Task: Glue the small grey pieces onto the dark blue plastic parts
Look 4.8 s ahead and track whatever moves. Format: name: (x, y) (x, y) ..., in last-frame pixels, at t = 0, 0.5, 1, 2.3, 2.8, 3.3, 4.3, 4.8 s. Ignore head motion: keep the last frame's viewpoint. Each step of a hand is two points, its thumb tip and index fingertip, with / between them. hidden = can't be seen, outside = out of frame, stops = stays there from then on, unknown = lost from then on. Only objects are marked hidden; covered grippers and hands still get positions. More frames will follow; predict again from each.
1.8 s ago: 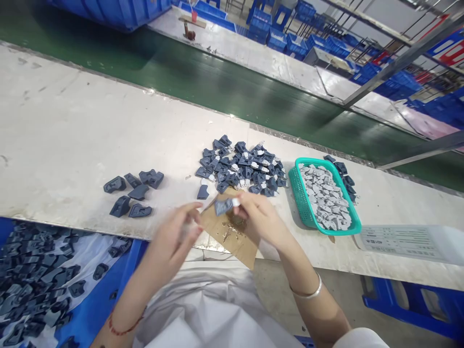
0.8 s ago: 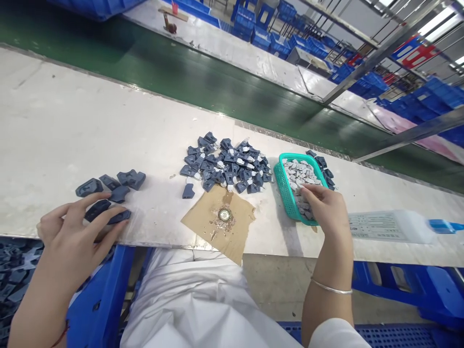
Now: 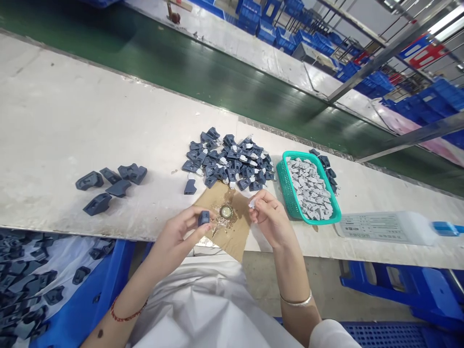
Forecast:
dark blue plastic part: (97, 204) (97, 204) (97, 204) (97, 204) (97, 204) (97, 204) (98, 205) (133, 213)
small grey piece: (252, 204) (231, 207) (219, 209) (216, 217) (216, 219) (214, 220) hidden hidden
left hand: (210, 224)/(213, 219) (213, 224)/(217, 217) (213, 224)/(216, 217) (213, 225)/(215, 219) (213, 226)/(217, 223) (211, 225)/(215, 230) (114, 212)/(105, 200) (145, 216)/(134, 200)
right hand: (252, 200)/(254, 203) (230, 203)/(237, 213) (221, 207)/(227, 214) (214, 204)/(224, 221) (213, 207)/(219, 221) (214, 207)/(219, 229) (291, 172)/(277, 176) (297, 185)/(293, 181)

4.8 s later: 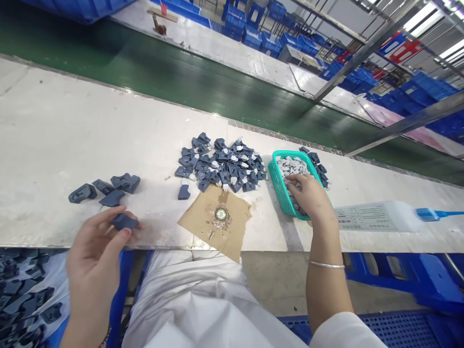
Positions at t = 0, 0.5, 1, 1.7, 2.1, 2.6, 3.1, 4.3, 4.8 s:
dark blue plastic part: (125, 222) (164, 228) (169, 225) (185, 224) (188, 225) (192, 221) (202, 224) stops
small grey piece: hidden (286, 180) (277, 185) (231, 203) (220, 212) (222, 212) (219, 216) (213, 218) (211, 216)
left hand: (138, 224)/(127, 210) (165, 220)/(164, 218) (179, 220)/(176, 220) (192, 221)/(192, 216) (193, 221)/(190, 215) (196, 223)/(199, 219) (202, 219)/(209, 229) (214, 226)/(217, 231) (214, 224)/(219, 222)
right hand: (289, 184)/(285, 180) (287, 182)/(284, 177) (281, 185)/(274, 180) (233, 201)/(232, 203) (221, 212)/(223, 218) (221, 212)/(222, 219) (222, 210)/(221, 214) (214, 211)/(216, 226) (211, 209)/(215, 227)

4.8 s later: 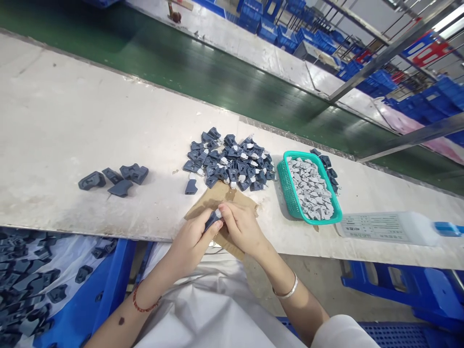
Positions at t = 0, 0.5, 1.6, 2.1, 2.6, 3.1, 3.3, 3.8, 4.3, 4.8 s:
dark blue plastic part: (121, 189) (121, 189) (128, 190) (186, 218) (209, 219) stops
small grey piece: hidden hidden (306, 188) (255, 201) (242, 205) (233, 209) (229, 210) (230, 210) (230, 213) (223, 216)
left hand: (221, 221)/(225, 219) (138, 193)/(126, 173) (139, 197)/(126, 184) (194, 219)/(186, 213) (215, 224)/(217, 212) (219, 224)/(217, 215) (219, 225)/(211, 220) (217, 226)/(203, 225) (215, 224)/(215, 215) (216, 224)/(221, 221)
right hand: (220, 205)/(222, 223) (261, 166)/(252, 170) (309, 187)/(303, 182) (256, 201)/(251, 195) (241, 205)/(236, 201) (232, 213)/(228, 211) (228, 214)/(222, 212) (230, 213)/(223, 212) (229, 214)/(226, 211) (221, 217)/(217, 214)

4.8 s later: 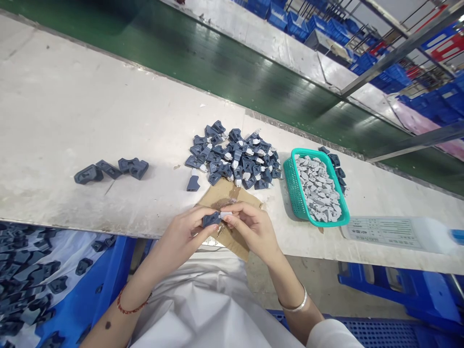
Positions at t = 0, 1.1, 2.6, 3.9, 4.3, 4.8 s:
dark blue plastic part: (88, 175) (88, 175) (86, 185) (208, 216) (203, 212) (202, 211)
small grey piece: hidden hidden hidden (277, 198) (248, 204) (241, 208)
left hand: (218, 224)/(223, 220) (213, 224)/(216, 227) (96, 184)/(81, 161) (215, 220)/(205, 209) (209, 214)/(198, 213) (202, 214)/(212, 205)
right hand: (224, 217)/(220, 213) (218, 220)/(225, 232) (307, 187)/(304, 179) (276, 201)/(274, 194) (247, 206)/(242, 199) (242, 205)/(243, 212)

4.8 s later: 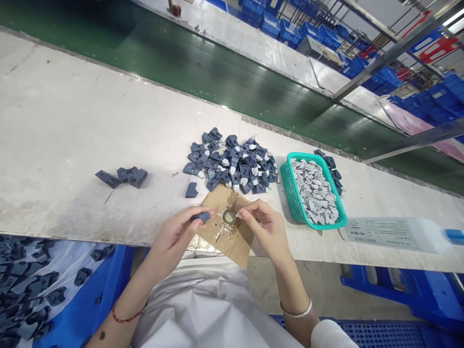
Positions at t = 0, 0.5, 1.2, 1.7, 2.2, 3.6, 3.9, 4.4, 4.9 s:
dark blue plastic part: (201, 217) (205, 224) (205, 223) (207, 228) (207, 227) (235, 188) (246, 168) hidden hidden
dark blue plastic part: (108, 179) (108, 179) (108, 179) (108, 179) (108, 179) (108, 179) (109, 181) (110, 185) (118, 208)
dark blue plastic part: (127, 174) (127, 174) (127, 174) (127, 174) (127, 174) (127, 174) (126, 176) (124, 179) (134, 198)
dark blue plastic part: (138, 177) (138, 177) (138, 177) (138, 177) (138, 177) (138, 177) (138, 177) (140, 180) (153, 190)
small grey piece: (239, 214) (227, 213) (232, 213) (219, 220) (214, 221) (246, 186) hidden hidden hidden
left hand: (201, 221)/(210, 211) (209, 226)/(207, 221) (210, 227)/(214, 224) (211, 231)/(216, 225) (209, 229)/(215, 225) (174, 211)/(181, 201) (139, 184)/(136, 168) (134, 188)/(125, 175) (137, 206)/(132, 195)
right hand: (240, 211)/(242, 218) (230, 213)/(232, 224) (233, 210)/(238, 223) (220, 209)/(228, 225) (214, 213)/(220, 230) (249, 178)/(247, 201) (267, 165)/(258, 175) (299, 179)/(297, 174) (300, 181)/(299, 177)

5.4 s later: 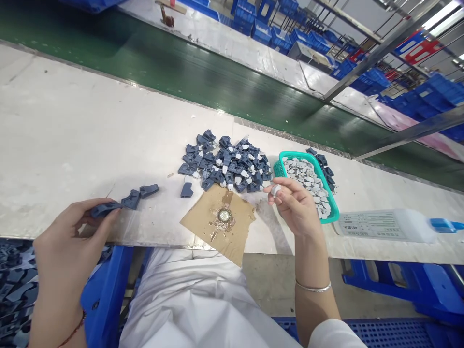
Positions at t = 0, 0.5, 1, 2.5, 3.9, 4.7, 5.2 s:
dark blue plastic part: (105, 209) (169, 217) (197, 215) (201, 216) (200, 218) (198, 220) (196, 219)
small grey piece: (276, 190) (245, 204) (235, 206) (224, 212) (237, 208) (211, 216) (206, 216)
left hand: (121, 209)/(114, 203) (177, 219)/(178, 212) (206, 217)/(208, 209) (207, 220)/(210, 214) (208, 223)/(212, 217) (207, 221)/(208, 232) (204, 218)/(200, 234)
right hand: (277, 190)/(273, 184) (243, 205)/(240, 198) (236, 205)/(233, 202) (225, 209)/(228, 220) (240, 198)/(238, 208) (213, 207)/(213, 219) (206, 210)/(207, 220)

